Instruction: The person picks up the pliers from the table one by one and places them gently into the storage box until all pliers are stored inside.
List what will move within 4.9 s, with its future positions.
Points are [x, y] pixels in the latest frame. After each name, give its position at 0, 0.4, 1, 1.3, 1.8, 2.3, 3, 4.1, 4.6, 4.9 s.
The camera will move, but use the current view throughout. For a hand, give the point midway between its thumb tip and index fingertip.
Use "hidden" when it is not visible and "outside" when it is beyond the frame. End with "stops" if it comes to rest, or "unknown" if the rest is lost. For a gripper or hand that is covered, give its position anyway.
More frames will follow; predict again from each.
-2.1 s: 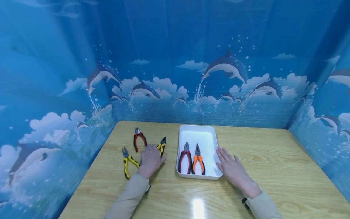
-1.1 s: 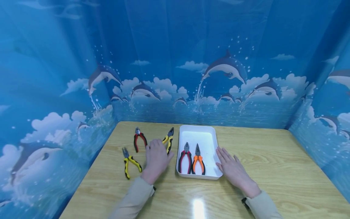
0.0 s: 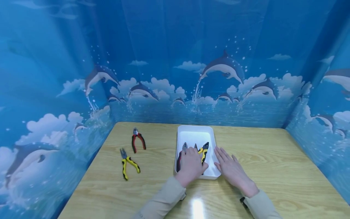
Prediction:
yellow and black cutting pliers: [203, 151] [206, 153] [209, 153] stops
left hand: [200, 158] [203, 159] [207, 163] [209, 162] [209, 159] [203, 153] [184, 148] [135, 157] [128, 164] [129, 165]

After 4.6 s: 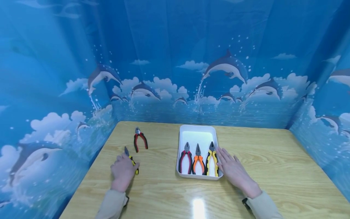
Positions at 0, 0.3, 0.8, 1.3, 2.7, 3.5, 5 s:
yellow needle-nose pliers: [130, 158] [129, 158] [138, 157] [144, 156] [156, 155] [162, 147] [191, 140]
left hand: [130, 163] [131, 164] [138, 162] [145, 162] [155, 162] [161, 153] [191, 144]

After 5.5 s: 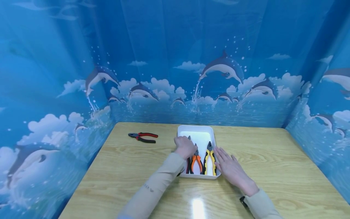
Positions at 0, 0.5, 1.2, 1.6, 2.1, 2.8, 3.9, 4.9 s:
left hand: [191, 149] [190, 147] [188, 138] [184, 133] [173, 133] [159, 138] [146, 142] [142, 145]

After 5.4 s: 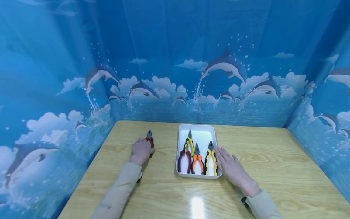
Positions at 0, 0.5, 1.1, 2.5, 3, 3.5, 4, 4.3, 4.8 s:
red and black pliers: [149, 139] [154, 142] [159, 145] [160, 147] [159, 141] [160, 138] [169, 139] [179, 138] [193, 133]
left hand: [148, 147] [153, 151] [158, 156] [157, 156] [157, 150] [159, 148] [166, 147] [177, 145] [190, 142]

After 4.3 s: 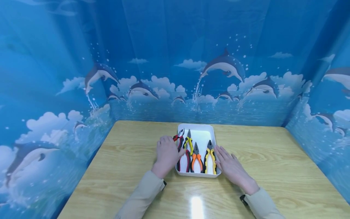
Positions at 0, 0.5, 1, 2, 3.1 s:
red and black pliers: [179, 137] [192, 132] [199, 133] [203, 137] [205, 145]
left hand: [177, 144] [189, 141] [196, 136] [204, 142] [203, 134]

